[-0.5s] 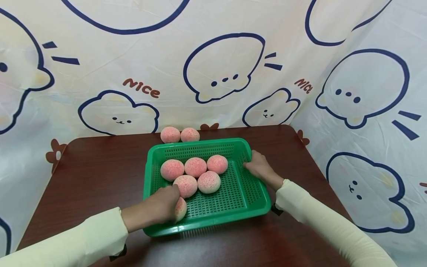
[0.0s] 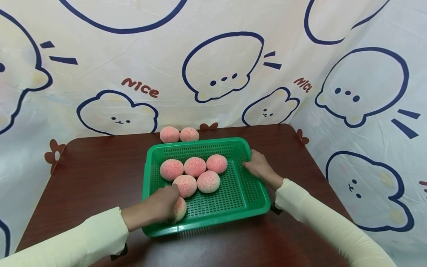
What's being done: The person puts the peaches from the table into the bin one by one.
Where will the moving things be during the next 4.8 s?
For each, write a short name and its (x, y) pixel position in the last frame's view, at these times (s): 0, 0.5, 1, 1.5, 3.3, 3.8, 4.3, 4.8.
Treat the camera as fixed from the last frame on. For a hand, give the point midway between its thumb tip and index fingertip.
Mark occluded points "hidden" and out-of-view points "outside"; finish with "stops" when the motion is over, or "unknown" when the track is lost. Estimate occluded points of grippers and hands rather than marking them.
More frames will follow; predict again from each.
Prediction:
left hand: (171, 212) (169, 212) (167, 163) (168, 131) unknown

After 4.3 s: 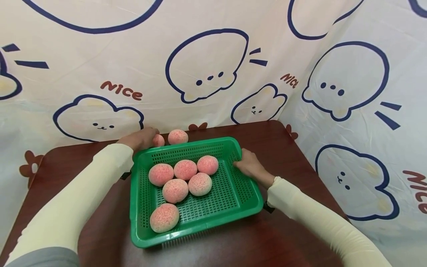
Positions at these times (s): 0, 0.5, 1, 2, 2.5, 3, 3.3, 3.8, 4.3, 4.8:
pink peach: (155, 140) (151, 138) (147, 130) (151, 135) (155, 138) (160, 144) (162, 147) (167, 154) (171, 160) (175, 167)
left hand: (156, 140) (151, 142) (146, 130) (149, 133) (153, 136) (158, 143) (161, 145) (167, 150) (172, 155) (174, 167)

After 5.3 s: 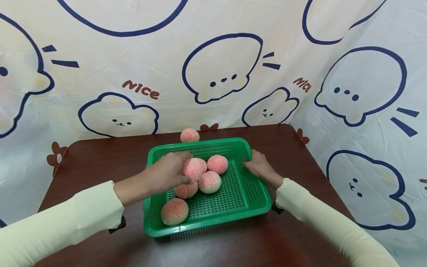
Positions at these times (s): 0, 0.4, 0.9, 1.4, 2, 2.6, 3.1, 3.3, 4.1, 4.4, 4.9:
pink peach: (192, 170) (195, 176) (199, 183) (200, 189) (202, 196) (202, 202) (203, 204) stops
left hand: (190, 170) (193, 175) (197, 182) (199, 193) (201, 199) (202, 205) (202, 205) (202, 205) (203, 207) (203, 208) (204, 202)

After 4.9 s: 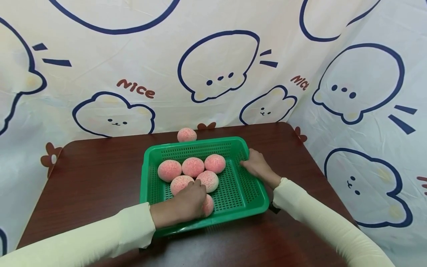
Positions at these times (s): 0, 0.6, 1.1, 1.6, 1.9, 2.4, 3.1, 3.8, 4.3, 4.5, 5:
pink peach: (187, 136) (187, 136) (187, 136) (187, 136) (190, 134) (190, 134) (189, 134) (184, 133) (179, 132) stops
left hand: (201, 202) (188, 146) (182, 133) (190, 133) (189, 137) (190, 139) (189, 138) (185, 133) (181, 129) stops

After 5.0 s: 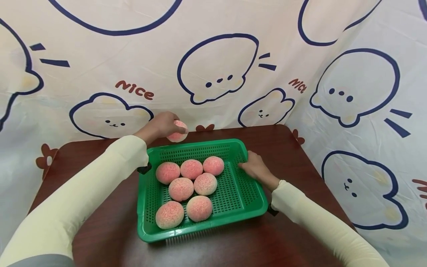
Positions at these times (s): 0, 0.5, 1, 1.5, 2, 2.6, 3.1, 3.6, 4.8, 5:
pink peach: (177, 131) (182, 134) (188, 138) (196, 145) (205, 158) (215, 173) (220, 183) (224, 190) (226, 203) (226, 203)
left hand: (179, 128) (183, 129) (190, 135) (198, 143) (206, 154) (216, 171) (223, 185) (229, 186) (230, 206) (231, 204)

